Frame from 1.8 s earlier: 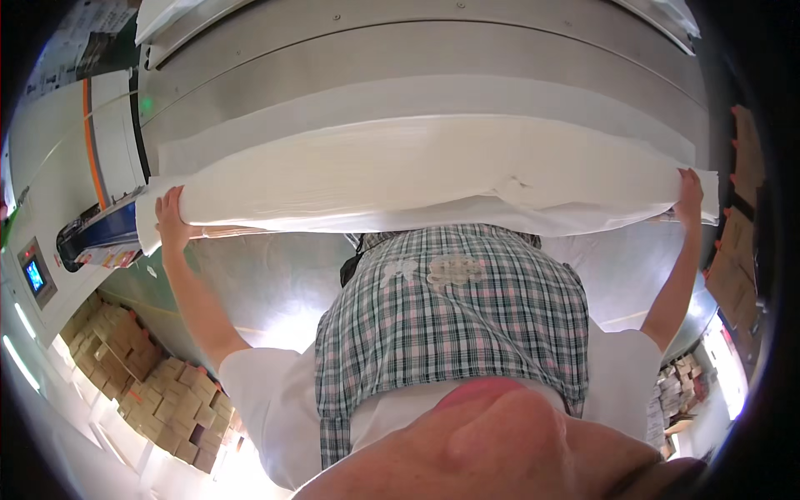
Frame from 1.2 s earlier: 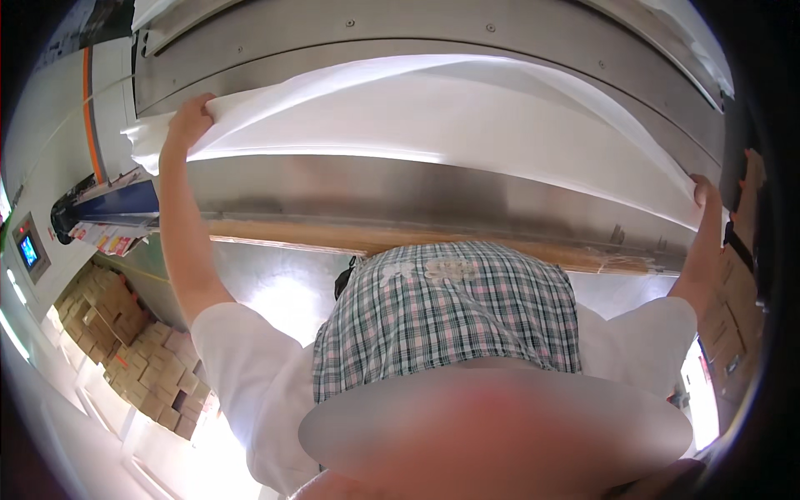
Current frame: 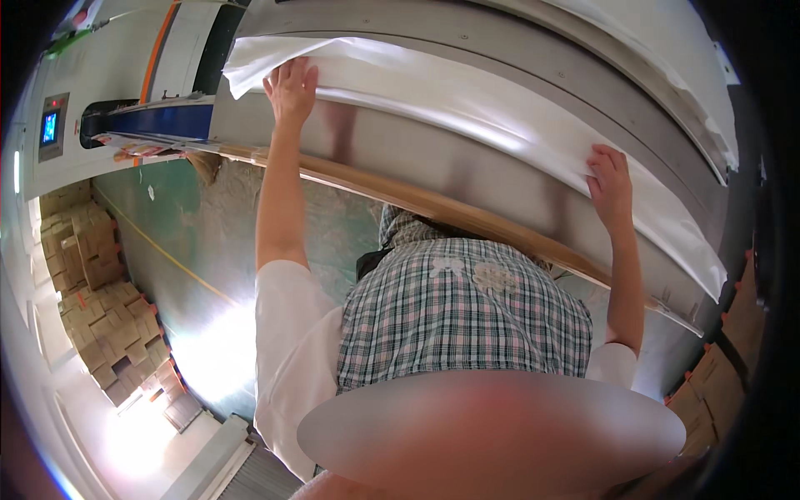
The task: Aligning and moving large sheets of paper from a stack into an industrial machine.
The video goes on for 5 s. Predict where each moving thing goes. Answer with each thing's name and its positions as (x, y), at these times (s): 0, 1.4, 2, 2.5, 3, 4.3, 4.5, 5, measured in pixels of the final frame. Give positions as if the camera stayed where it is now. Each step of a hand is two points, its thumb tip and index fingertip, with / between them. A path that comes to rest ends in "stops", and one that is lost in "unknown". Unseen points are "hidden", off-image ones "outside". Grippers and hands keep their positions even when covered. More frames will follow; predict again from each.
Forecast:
long white paper bundle: (469, 104) (275, 61) (325, 57) (404, 108) (493, 115) (572, 142) (554, 133) (555, 138)
left hand: (315, 71)/(307, 59) (296, 78)/(290, 58) (249, 37)/(250, 34) (245, 81)/(245, 89) (255, 84)/(256, 80) (324, 123)/(325, 114) (312, 125)/(314, 113) (293, 123)/(292, 116)
right hand: (595, 176)/(595, 163) (284, 70)/(274, 67) (284, 86)/(265, 86) (428, 114)/(421, 103) (659, 203)/(660, 187) (701, 196)/(700, 194) stops

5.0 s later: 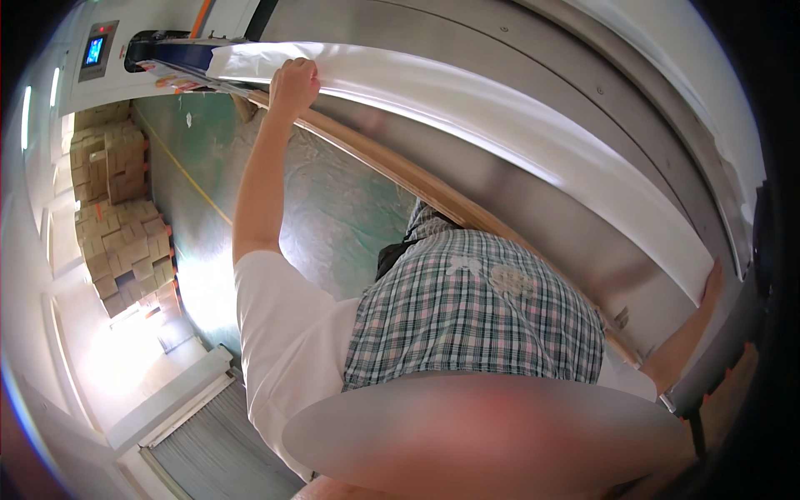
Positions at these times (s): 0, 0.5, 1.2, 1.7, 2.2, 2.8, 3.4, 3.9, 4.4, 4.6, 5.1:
long white paper bundle: (494, 115) (472, 112) (274, 175) (235, 131) (158, 108) (115, 82) (115, 82) hidden hidden hidden hidden
left hand: (313, 79)/(313, 72) (339, 54)/(325, 34) (346, 96)/(333, 73) (348, 100)/(340, 79) (355, 130)/(353, 103) (355, 140)/(371, 126) (399, 77)/(407, 74) (396, 74)/(404, 74) (398, 68)/(405, 72) (396, 70)/(403, 72) (393, 73)/(403, 73)
right hand: (718, 258)/(718, 259) (718, 252)/(718, 257) (643, 263)/(647, 231) (521, 170)/(526, 151) (392, 97)/(409, 92) (529, 105)/(535, 99) (620, 278)/(620, 283) (613, 265)/(613, 266) stops

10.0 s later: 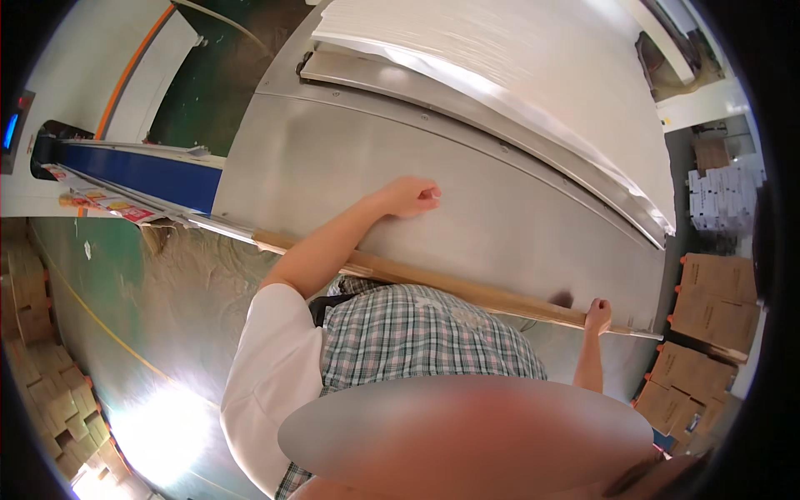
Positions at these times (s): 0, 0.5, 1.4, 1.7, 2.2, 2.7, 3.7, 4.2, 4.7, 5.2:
long white paper bundle: hidden hidden hidden hidden hidden (462, 86) (462, 86) (461, 91) (481, 91) (488, 94)
left hand: (434, 206)/(435, 198) (332, 44)/(337, 50) (314, 68)/(316, 68) (298, 54)/(293, 54) (313, 25)/(317, 28) (306, 35)/(313, 36) (304, 32)/(313, 32) (318, 28)/(318, 37) (429, 90)/(433, 59) (413, 94)/(428, 63)
right hand: (599, 300)/(598, 304) (599, 305)/(597, 310) (600, 302)/(598, 308) (601, 304)/(599, 310) (600, 309)/(598, 314) (600, 308)/(599, 313) (600, 308)/(598, 314) (600, 304)/(599, 311) (599, 307)/(598, 313) (561, 169)/(562, 163)

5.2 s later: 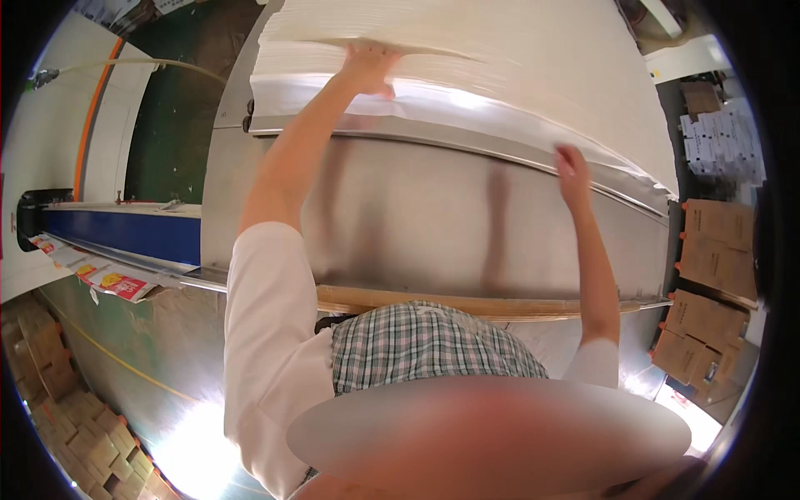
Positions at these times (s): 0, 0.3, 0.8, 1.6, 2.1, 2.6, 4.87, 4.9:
long white paper bundle: (469, 82) (470, 94) (487, 95) (557, 133) (538, 124) (574, 172) (466, 213) (466, 212)
left hand: (385, 95)/(397, 56) (387, 103)/(399, 63) (364, 92)/(376, 46) (302, 106)/(312, 57) (302, 93)/(309, 54) (272, 107)/(281, 60) (244, 200)/(227, 189) (234, 197)/(216, 188)
right hand: (557, 157)/(557, 149) (405, 59)/(408, 52) (536, 98)/(541, 96) (653, 195)/(651, 163) (662, 191)/(667, 174) (678, 236)/(688, 223) (545, 238)/(545, 234) (545, 239)/(545, 234)

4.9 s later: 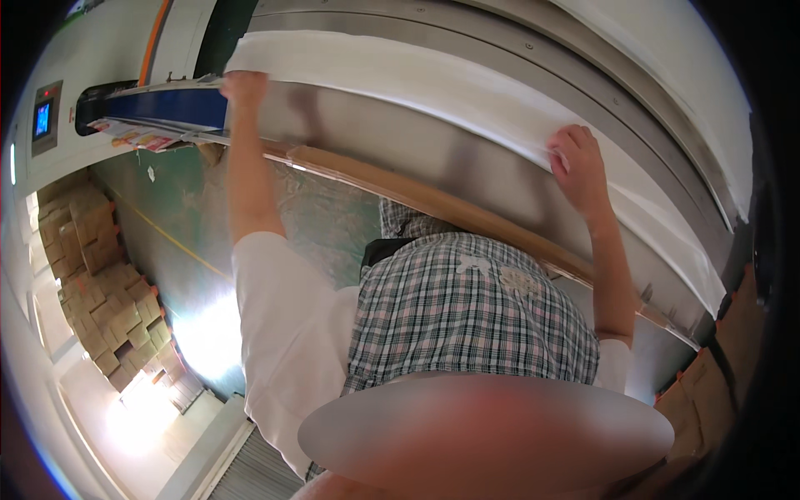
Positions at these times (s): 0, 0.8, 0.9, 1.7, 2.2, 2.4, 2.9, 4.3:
long white paper bundle: (472, 100) (512, 146) (509, 143) (580, 168) (605, 179) (599, 174) (599, 175) (582, 159)
left hand: (259, 65)/(245, 57) (381, 59)/(373, 64) (320, 65)/(315, 71) (367, 69)/(351, 65) (400, 71)/(379, 60) (421, 78)/(399, 67) (421, 78)/(399, 69) (431, 76)/(403, 68)
right hand: (562, 156)/(560, 147) (621, 206)/(629, 187) (631, 216)/(640, 198) (681, 241)/(686, 238) (715, 263)/(720, 263) (684, 243)/(694, 229) (691, 256)/(699, 248) (702, 226)/(701, 222)

